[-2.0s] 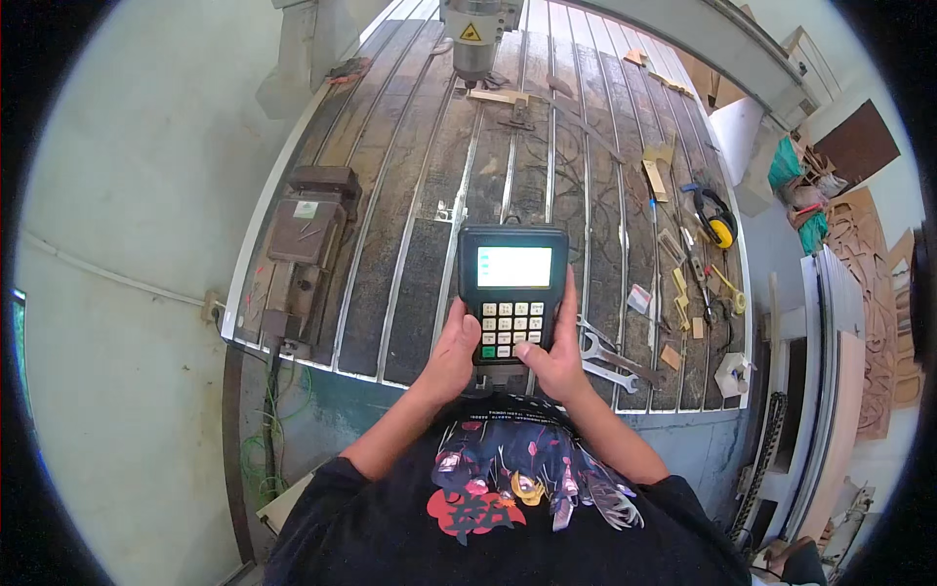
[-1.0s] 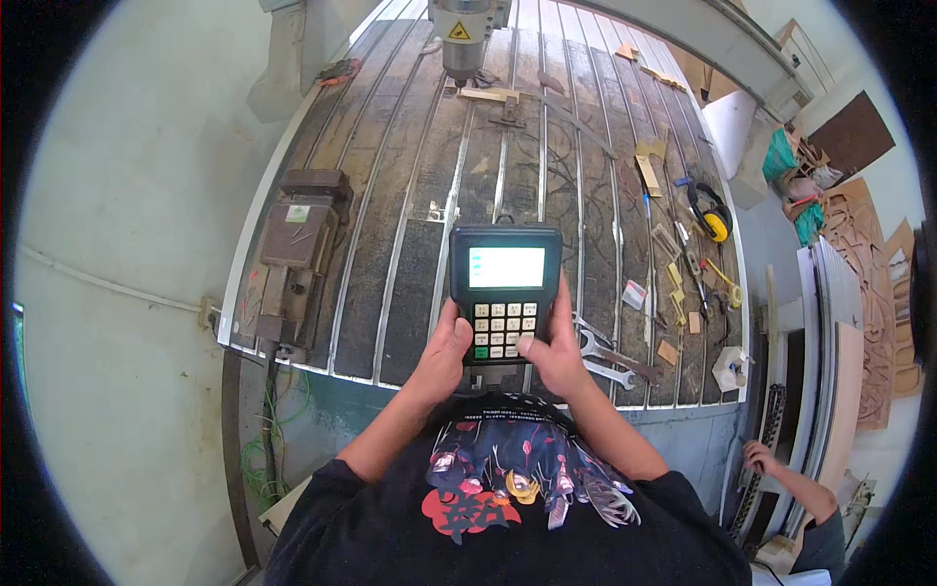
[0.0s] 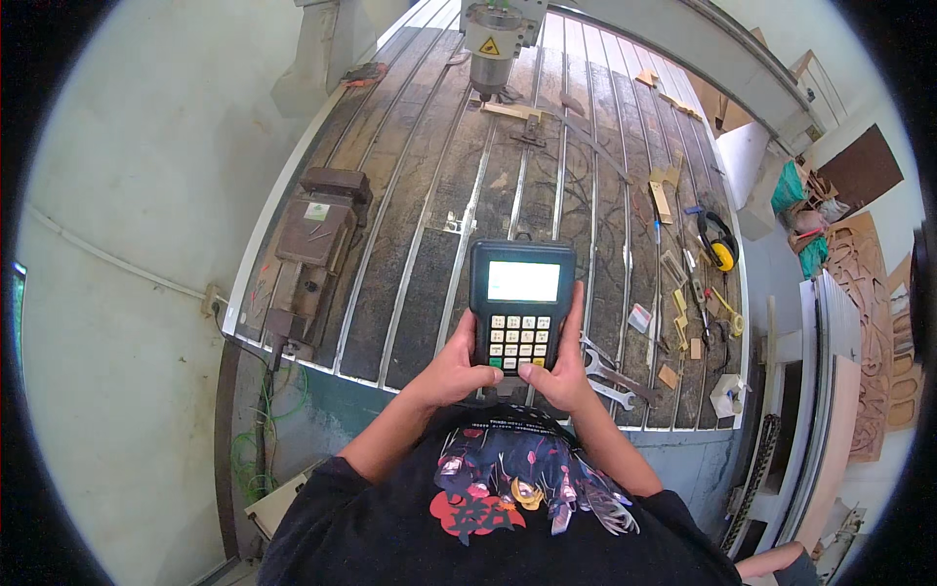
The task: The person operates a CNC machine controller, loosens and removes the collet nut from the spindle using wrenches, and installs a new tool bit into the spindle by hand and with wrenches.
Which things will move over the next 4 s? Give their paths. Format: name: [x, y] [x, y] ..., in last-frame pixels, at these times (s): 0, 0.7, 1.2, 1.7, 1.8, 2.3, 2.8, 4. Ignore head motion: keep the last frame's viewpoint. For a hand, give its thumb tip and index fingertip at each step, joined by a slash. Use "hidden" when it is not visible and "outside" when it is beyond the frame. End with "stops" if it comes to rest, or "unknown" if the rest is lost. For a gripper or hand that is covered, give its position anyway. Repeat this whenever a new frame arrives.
black handheld CNC controller with keypad: [521, 306] [516, 303] [473, 302] [401, 314] [399, 314] [406, 317] stops
shiny silver open-end wrench: [611, 393] [611, 393] [611, 393] [611, 393] [611, 393] [620, 388] [553, 251] [468, 129]
large rusty open-end wrench: [621, 379] [621, 379] [621, 379] [621, 379] [621, 379] [620, 382] [636, 344] [544, 199]
left hand: [502, 375]/[496, 304] [490, 325]/[492, 300] [434, 299]/[455, 303] [385, 312]/[372, 308] [393, 319]/[373, 308] [585, 401]/[586, 396] [501, 318]/[496, 302] [431, 175]/[438, 161]
right hand: [524, 365]/[583, 286] [520, 366]/[574, 290] [504, 375]/[535, 300] [557, 411]/[578, 378] [583, 413]/[601, 390] [637, 407]/[636, 391] [634, 398]/[631, 395] [543, 249]/[533, 251]

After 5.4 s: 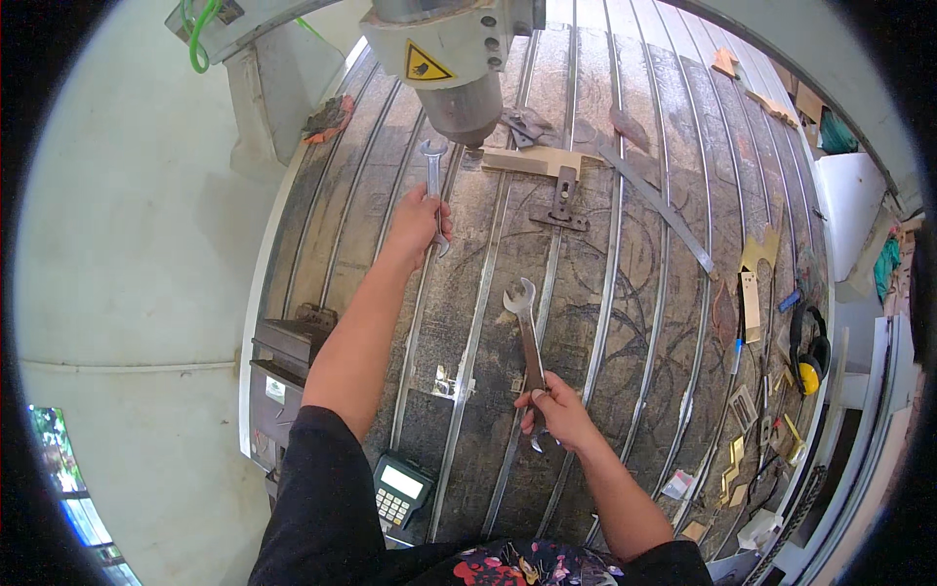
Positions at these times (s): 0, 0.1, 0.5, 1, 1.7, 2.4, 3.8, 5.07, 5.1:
shiny silver open-end wrench: [435, 198] [435, 198] [452, 187] [383, 231] [425, 182] [430, 176] [424, 153] stops
large rusty open-end wrench: [531, 362] [532, 362] [531, 362] [522, 266] [468, 214] [461, 209] [451, 239] [465, 230] [465, 242]
left hand: [437, 199]/[443, 196] [438, 199]/[444, 197] [454, 185]/[458, 179] [384, 233]/[393, 226] [422, 185]/[415, 175] [427, 173]/[421, 171] [428, 166]/[408, 158] [418, 161]/[408, 149] [419, 168]/[408, 154]
right hand: [535, 392]/[527, 383] [534, 392]/[526, 384] [533, 393]/[525, 384] [528, 283]/[514, 279] [480, 236]/[467, 235] [471, 236]/[462, 234] [445, 269]/[442, 258] [449, 263]/[448, 257] [453, 274]/[452, 269]

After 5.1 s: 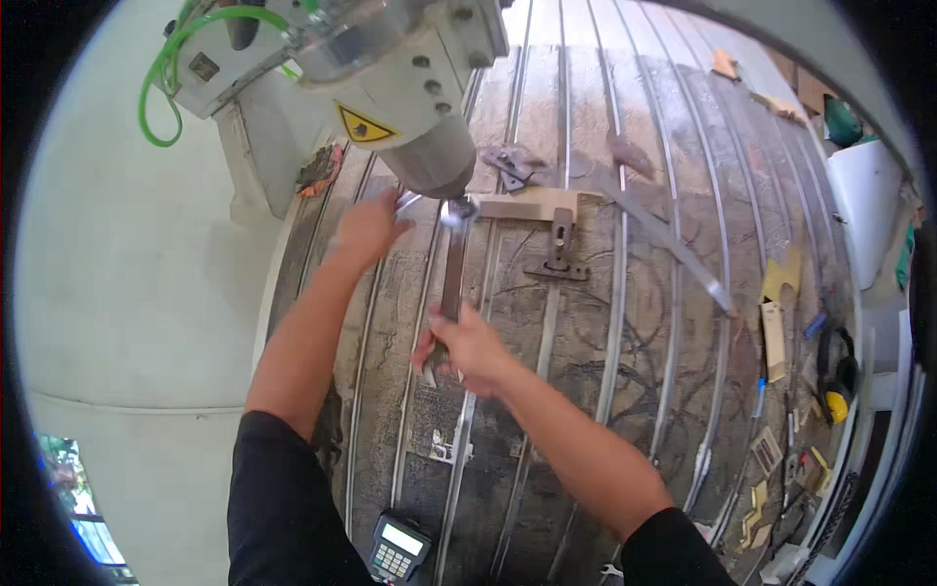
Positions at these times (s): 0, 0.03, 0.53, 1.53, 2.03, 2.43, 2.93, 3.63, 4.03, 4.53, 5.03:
black handheld CNC controller with keypad: [398, 551] [398, 551] [398, 551] [420, 576] outside outside outside outside outside outside outside
shiny silver open-end wrench: [398, 208] [394, 211] [554, 524] [553, 542] stops
large rusty open-end wrench: [451, 290] [452, 303] [648, 479] stops
left hand: [398, 218]/[388, 204] [399, 225]/[388, 210] [532, 545]/[524, 516] outside/[425, 568] outside outside outside outside outside outside outside
right hand: [431, 331]/[431, 323] [437, 341]/[437, 335] [655, 529]/[671, 501] outside/[455, 565] outside outside outside outside outside outside outside

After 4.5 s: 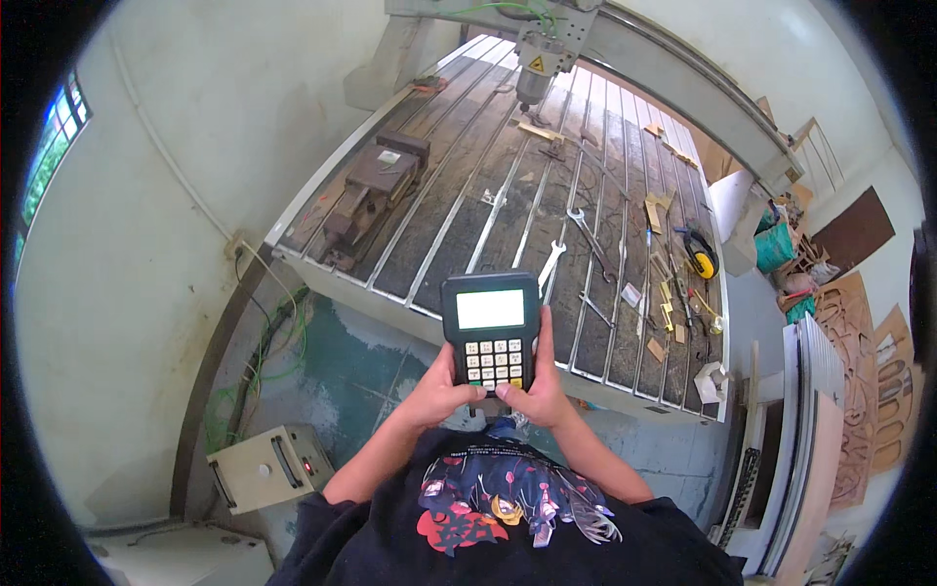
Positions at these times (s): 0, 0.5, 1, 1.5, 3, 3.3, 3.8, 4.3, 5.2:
black handheld CNC controller with keypad: [492, 334] [471, 344] [460, 347] [459, 347] [505, 352] [535, 348] [526, 341] [514, 346] [510, 340]
left hand: [485, 391]/[480, 336] [464, 387]/[459, 347] [454, 388]/[449, 352] [420, 354]/[450, 349] outside [383, 414]/[375, 402] [346, 497]/[342, 490] [373, 449]/[369, 444] [378, 447]/[375, 443]
right hand: [500, 387]/[545, 309] [482, 392]/[525, 323] [468, 395]/[513, 327] [472, 398]/[514, 328] [506, 396]/[553, 335] [532, 389]/[567, 344] [524, 380]/[557, 338] [513, 388]/[551, 335] [510, 384]/[551, 328]

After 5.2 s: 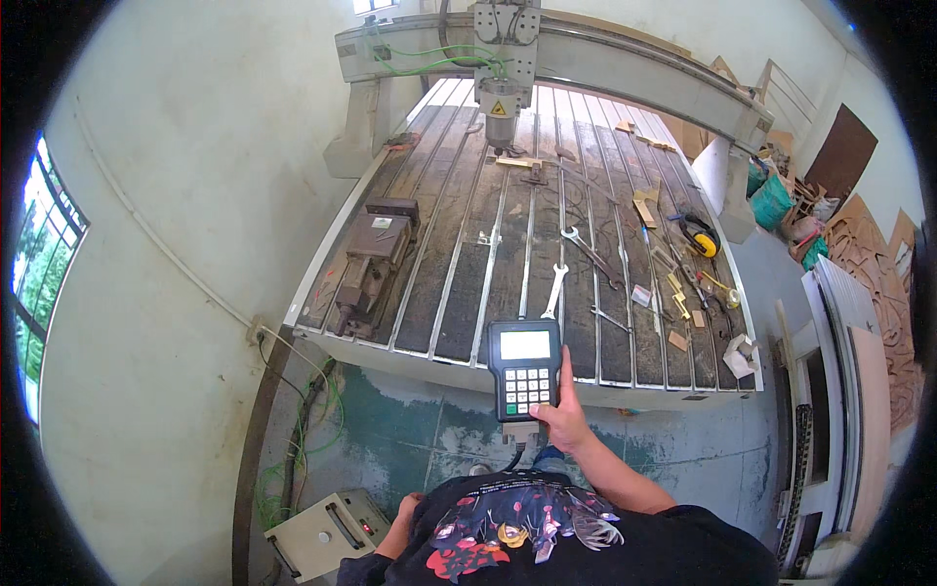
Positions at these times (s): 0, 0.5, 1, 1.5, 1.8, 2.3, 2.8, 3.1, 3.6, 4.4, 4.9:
black handheld CNC controller with keypad: [524, 371] [519, 371] [512, 372] [495, 383] [496, 387] [497, 393] [502, 389] [504, 390] [498, 392] [493, 361] [455, 393]
left hand: [429, 498]/[425, 495] [429, 501]/[423, 499] [415, 474]/[411, 472] [473, 395]/[479, 386] [489, 393]/[489, 388] [490, 401]/[490, 393] [496, 401]/[495, 389] [498, 400]/[495, 392] [492, 401]/[490, 393] [517, 399]/[459, 361] [485, 416]/[423, 389]
right hand: [534, 411]/[562, 349] [530, 413]/[556, 351] [522, 413]/[551, 352] [505, 425]/[537, 360] [507, 429]/[540, 365] [509, 433]/[543, 369] [512, 428]/[548, 365] [513, 431]/[549, 367] [509, 433]/[544, 371] [512, 411]/[535, 351] [549, 343]/[537, 318]

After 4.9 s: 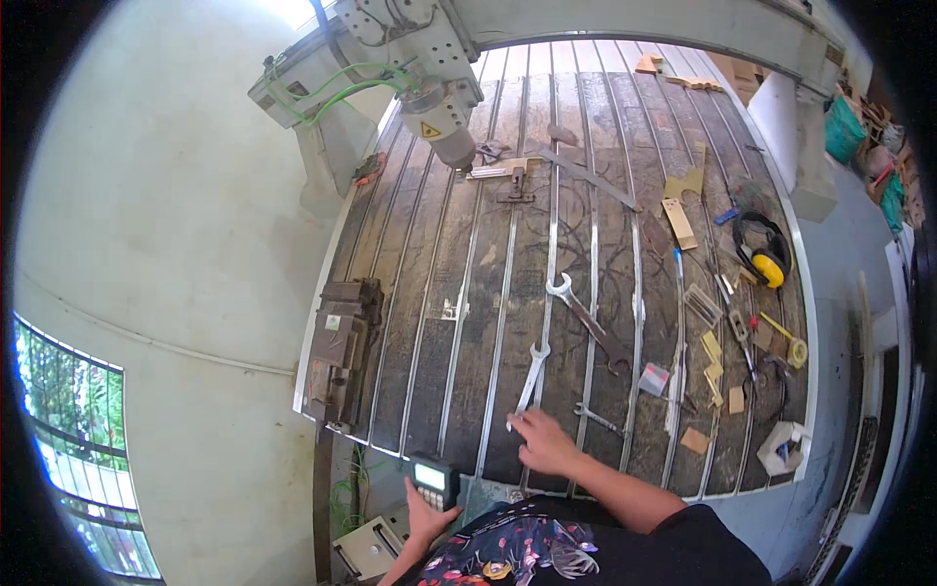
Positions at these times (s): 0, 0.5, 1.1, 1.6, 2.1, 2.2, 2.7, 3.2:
black handheld CNC controller with keypad: [433, 485] [408, 532] [416, 520] [424, 541] [420, 560] [423, 560] [430, 546] [444, 547]
shiny silver open-end wrench: [529, 385] [525, 387] [529, 389] [563, 421] [575, 411] stops
left hand: [459, 509]/[405, 480] [434, 549]/[389, 529] [445, 544]/[394, 516] [449, 558]/[404, 543] [442, 569]/[408, 564] [444, 570]/[410, 565] [451, 561]/[415, 550] [459, 556]/[429, 552]
right hand: [525, 449]/[514, 419] [525, 413]/[514, 393] [529, 409]/[518, 391] [563, 435]/[555, 409] [594, 521]/[600, 520] [624, 544]/[631, 541] [579, 534]/[585, 527] [576, 532]/[578, 542]

